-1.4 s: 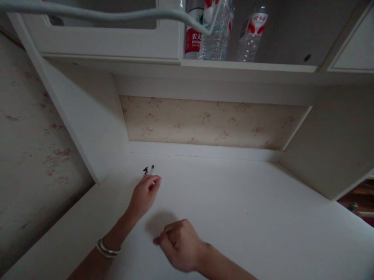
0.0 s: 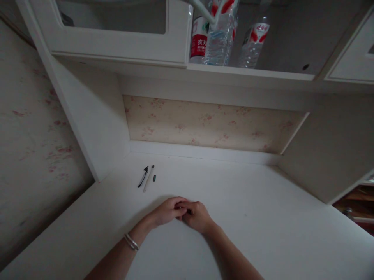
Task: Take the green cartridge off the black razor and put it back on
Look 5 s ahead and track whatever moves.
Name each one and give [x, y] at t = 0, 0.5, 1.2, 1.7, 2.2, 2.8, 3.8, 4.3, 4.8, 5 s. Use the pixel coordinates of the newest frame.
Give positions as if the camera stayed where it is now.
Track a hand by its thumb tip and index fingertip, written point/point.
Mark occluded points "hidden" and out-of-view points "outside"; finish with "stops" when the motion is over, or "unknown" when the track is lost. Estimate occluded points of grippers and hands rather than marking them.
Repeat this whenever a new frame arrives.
left hand: [188, 210]/[190, 206] [183, 200]/[185, 200] [182, 209]/[186, 201] stops

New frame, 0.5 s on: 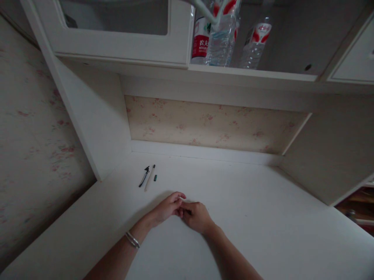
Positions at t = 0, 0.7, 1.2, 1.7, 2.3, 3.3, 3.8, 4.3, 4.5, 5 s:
left hand: [184, 200]/[186, 199] [183, 209]/[187, 201] stops

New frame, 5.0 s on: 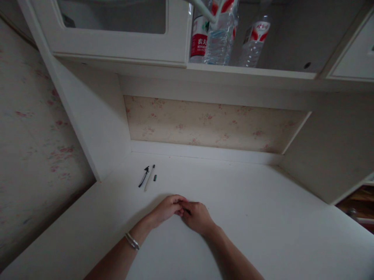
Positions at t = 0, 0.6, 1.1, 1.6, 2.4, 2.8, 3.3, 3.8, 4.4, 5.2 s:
black razor handle: [144, 178] [144, 178] [144, 178] [145, 177] [162, 171] [186, 185] [191, 201] [190, 211] [188, 216] [187, 216]
green razor cartridge: [146, 168] [146, 168] [146, 168] [147, 168] [168, 157] [193, 172] [199, 182] [184, 191] [181, 194] [180, 196]
left hand: [182, 209]/[188, 203] [181, 208]/[188, 203] [148, 181]/[150, 178] [144, 182]/[143, 180] [157, 179]/[157, 176] [181, 195]/[184, 194] [186, 208]/[187, 212] [170, 186]/[177, 184] [175, 195]/[182, 190] [177, 199]/[183, 190]
right hand: [184, 212]/[180, 212] [184, 211]/[179, 211] [184, 210]/[176, 209] [184, 210]/[176, 210] [183, 202]/[179, 197] [192, 194]/[183, 192] [197, 190]/[187, 197] [189, 195]/[184, 208] [186, 198]/[180, 209] [185, 200]/[182, 213]

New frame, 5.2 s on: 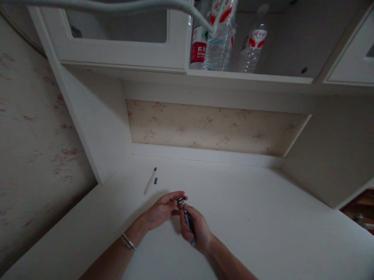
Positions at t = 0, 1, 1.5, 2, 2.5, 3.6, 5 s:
black razor handle: [188, 220] [189, 220] [194, 200] [194, 203] [195, 202] [190, 201] [190, 201]
green razor cartridge: [181, 199] [180, 195] [174, 192] [179, 196] [178, 196] [184, 205] [175, 193]
left hand: [177, 203]/[183, 194] [177, 200]/[181, 190] [177, 195]/[177, 186] [182, 204]/[178, 188] [182, 203]/[178, 189] [185, 211]/[185, 196] [169, 195]/[173, 190]
right hand: [185, 203]/[183, 217] [187, 202]/[185, 216] [192, 200]/[189, 194] [196, 204]/[194, 203] [194, 202]/[193, 201] [187, 201]/[184, 207] unknown

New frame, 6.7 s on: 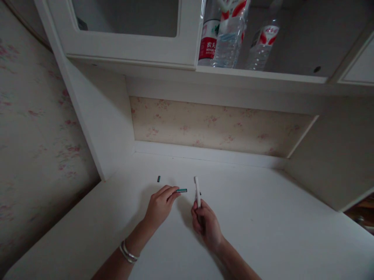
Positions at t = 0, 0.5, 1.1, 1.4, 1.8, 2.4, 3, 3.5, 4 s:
white toothbrush: [198, 194] [188, 199] [188, 200] [187, 201] [186, 202] [184, 203] [188, 201] [190, 200] [187, 202]
right hand: [196, 208]/[196, 210] [189, 208]/[189, 223] [190, 207]/[189, 222] [189, 207]/[189, 223] [188, 208]/[187, 225] [188, 209]/[185, 220] [191, 207]/[188, 219] stops

